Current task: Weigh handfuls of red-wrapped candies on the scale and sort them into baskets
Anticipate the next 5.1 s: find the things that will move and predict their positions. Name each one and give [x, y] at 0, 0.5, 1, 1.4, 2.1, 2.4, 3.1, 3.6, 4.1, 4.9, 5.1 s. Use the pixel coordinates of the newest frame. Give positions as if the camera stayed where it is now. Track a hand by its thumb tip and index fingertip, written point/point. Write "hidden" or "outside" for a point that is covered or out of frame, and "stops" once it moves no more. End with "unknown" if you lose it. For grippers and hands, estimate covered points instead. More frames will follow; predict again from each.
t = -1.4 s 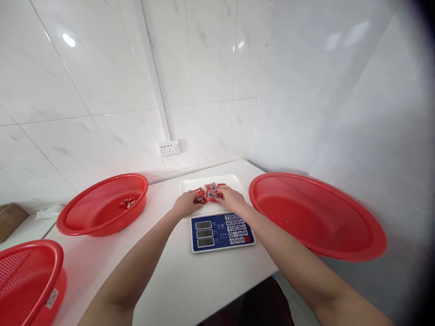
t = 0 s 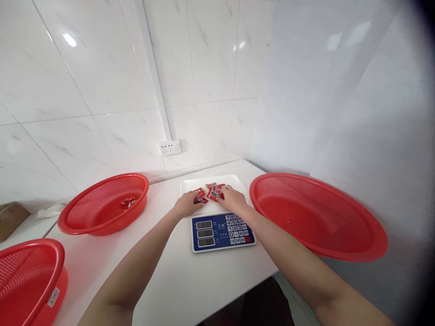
left hand: [203, 203]/[198, 204] [205, 203]/[199, 204] [206, 205]/[203, 203] [208, 207]/[205, 192] [211, 205]/[208, 192] [211, 205]/[208, 193] [203, 207]/[205, 198] [208, 205]/[205, 195] [211, 201]/[204, 195] [214, 206]/[211, 192] [215, 205]/[211, 191]
right hand: [217, 197]/[220, 194] [215, 196]/[216, 192] [219, 191]/[219, 188] [218, 196]/[220, 190] [217, 194]/[216, 188] [219, 195]/[216, 191] [215, 199]/[214, 194] [223, 190]/[220, 186] [220, 198]/[217, 194] [223, 194]/[221, 197] [224, 188]/[219, 186]

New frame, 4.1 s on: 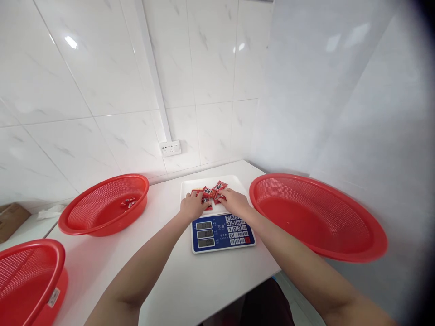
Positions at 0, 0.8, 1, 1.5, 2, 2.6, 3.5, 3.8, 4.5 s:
left hand: [211, 201]/[204, 195] [214, 207]/[211, 193] [216, 206]/[211, 192] [216, 204]/[211, 191] [218, 206]/[217, 191] [220, 198]/[220, 193] [213, 196]/[212, 194] [190, 196]/[189, 194] [203, 203]/[201, 193]
right hand: [220, 198]/[218, 194] [223, 194]/[221, 198] [224, 188]/[220, 187] [219, 194]/[220, 198] [220, 198]/[214, 185] [218, 190]/[214, 185] [240, 188]/[238, 191] [287, 184]/[282, 184] [224, 205]/[222, 196]

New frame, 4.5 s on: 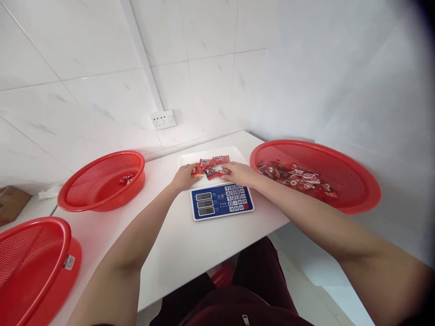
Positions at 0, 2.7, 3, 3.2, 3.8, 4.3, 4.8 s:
red plastic basket: [34, 272] [84, 264] [100, 249] [109, 241] [127, 205] [119, 206] [119, 206]
red candy packet with gold edges: [196, 171] [193, 171] [193, 171] [193, 171] [193, 171] [192, 173] [125, 201]
left hand: [201, 176]/[199, 166] [92, 218]/[87, 207] unknown
right hand: [222, 176]/[220, 168] [233, 179]/[223, 171] [233, 180]/[224, 172] [233, 180]/[224, 171] [226, 176]/[221, 171] [223, 177]/[218, 172] [210, 175]/[210, 171]

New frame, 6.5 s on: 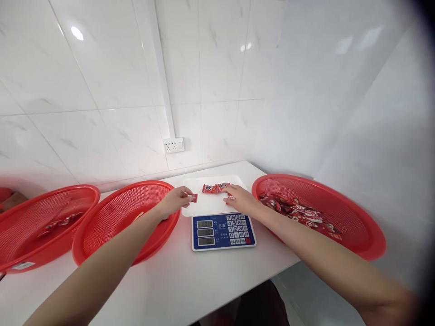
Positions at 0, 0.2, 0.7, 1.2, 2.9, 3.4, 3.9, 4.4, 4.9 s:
handful of red-wrapped candies: [217, 189] [217, 189] [217, 189] [213, 186] [145, 208] stops
handful of small red-wrapped candies: hidden hidden hidden hidden hidden hidden hidden [286, 200] [271, 176]
left hand: [195, 199]/[194, 198] [174, 198]/[173, 198] [204, 194]/[203, 188] [201, 192]/[202, 186] [161, 224]/[176, 210] unknown
right hand: [225, 199]/[220, 193] [231, 198]/[228, 193] [230, 203]/[227, 197] [231, 203]/[226, 197] [206, 181]/[205, 171] [295, 220]/[284, 199] [301, 201]/[293, 200] [282, 209]/[277, 202] [266, 179]/[263, 176]

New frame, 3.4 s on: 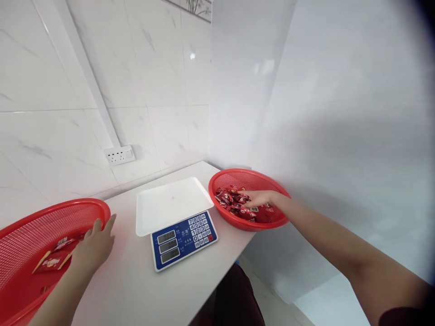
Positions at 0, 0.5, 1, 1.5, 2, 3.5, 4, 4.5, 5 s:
handful of small red-wrapped candies: hidden hidden [236, 192] [221, 174] [177, 198] [169, 209] [169, 207] [174, 205] [174, 205]
right hand: [244, 208]/[235, 191] [246, 191]/[241, 191] [234, 201]/[230, 196] [217, 178]/[215, 175] [176, 195]/[176, 186] [164, 202]/[165, 195] [168, 211]/[164, 201] [225, 204]/[220, 196] [243, 216]/[235, 204]

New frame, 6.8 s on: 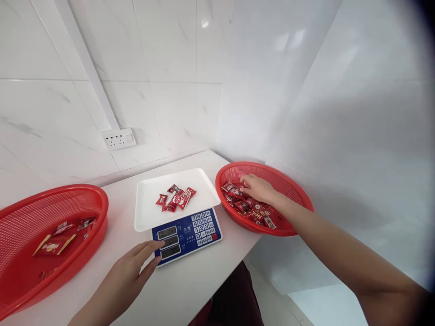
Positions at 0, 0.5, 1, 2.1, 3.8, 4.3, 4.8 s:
red candy packet with gold edges: [54, 245] [54, 245] [54, 245] [54, 245] hidden outside hidden
small red-wrapped candy: [243, 186] [231, 180] [194, 204] [190, 207] hidden hidden hidden
left hand: [158, 257]/[165, 244] [146, 268]/[156, 251] [127, 285]/[136, 266] [144, 300]/[157, 281] unknown
right hand: [240, 191]/[240, 189] [229, 182]/[226, 181] [192, 194]/[190, 183] [186, 211]/[183, 198] [176, 211]/[173, 195] [174, 211]/[171, 196] [178, 204]/[175, 191]

